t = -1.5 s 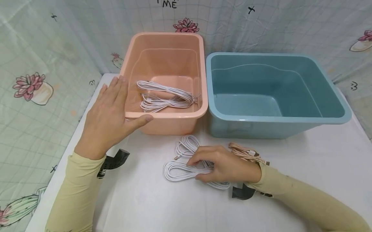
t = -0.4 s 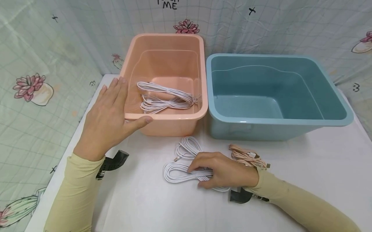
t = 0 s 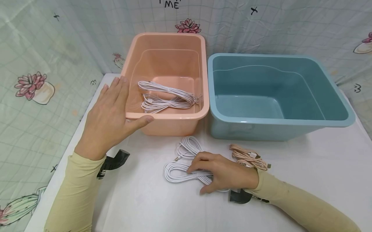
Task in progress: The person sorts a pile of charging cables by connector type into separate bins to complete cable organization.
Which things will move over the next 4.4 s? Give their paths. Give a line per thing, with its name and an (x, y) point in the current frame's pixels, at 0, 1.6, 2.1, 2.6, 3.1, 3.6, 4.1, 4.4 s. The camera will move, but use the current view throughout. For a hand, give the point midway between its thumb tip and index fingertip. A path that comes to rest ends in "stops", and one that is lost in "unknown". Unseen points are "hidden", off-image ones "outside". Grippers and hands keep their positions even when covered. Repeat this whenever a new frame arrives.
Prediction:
coiled white charging cable: (192, 173) (192, 173) (192, 172) (192, 172) (192, 172) (192, 172) (190, 168) (190, 165)
right hand: (192, 184) (194, 179) (195, 177) (195, 177) (195, 176) (194, 175) (193, 173) (193, 169)

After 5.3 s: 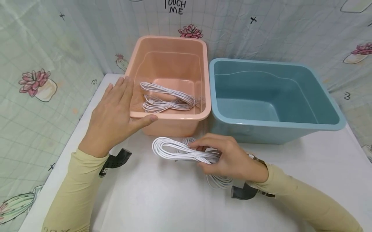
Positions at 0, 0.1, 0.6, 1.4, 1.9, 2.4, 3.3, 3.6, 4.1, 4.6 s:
coiled white charging cable: (189, 152) (189, 152) (188, 142) (186, 123) (183, 105) (181, 91) (168, 73) (163, 72) (161, 67) (159, 53)
right hand: (194, 157) (194, 156) (194, 148) (193, 130) (194, 113) (191, 97) (173, 78) (168, 75) (166, 71) (165, 57)

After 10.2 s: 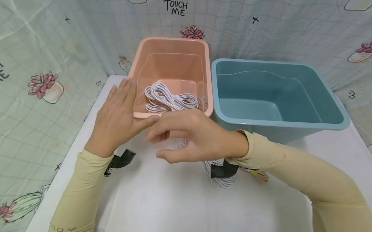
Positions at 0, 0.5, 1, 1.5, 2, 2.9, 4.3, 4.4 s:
coiled white charging cable: (210, 166) (210, 166) (210, 166) (210, 166) (210, 166) (210, 166) (214, 152) (214, 152)
right hand: (152, 149) (162, 161) (177, 157) (188, 154) (194, 153) (197, 151) (200, 155) (200, 155)

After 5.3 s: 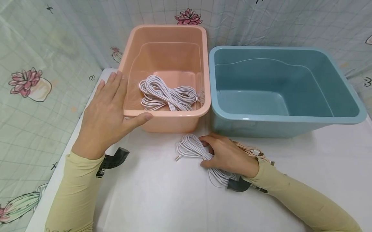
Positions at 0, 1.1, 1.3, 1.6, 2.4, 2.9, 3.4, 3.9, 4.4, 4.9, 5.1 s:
coiled white charging cable: (206, 157) (201, 155) (201, 154) (201, 152) (198, 148) (194, 150) (188, 155) (182, 144) (181, 119) (176, 102) (172, 90)
right hand: (200, 153) (196, 152) (195, 152) (195, 153) (196, 147) (192, 148) (187, 152) (185, 140) (183, 116) (179, 96) (175, 87)

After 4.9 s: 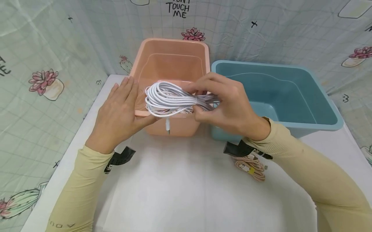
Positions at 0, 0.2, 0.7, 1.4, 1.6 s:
coiled white charging cable: (190, 101) (187, 91) (177, 73) (174, 57) (172, 51)
right hand: (191, 98) (188, 90) (177, 72) (173, 57) (172, 52)

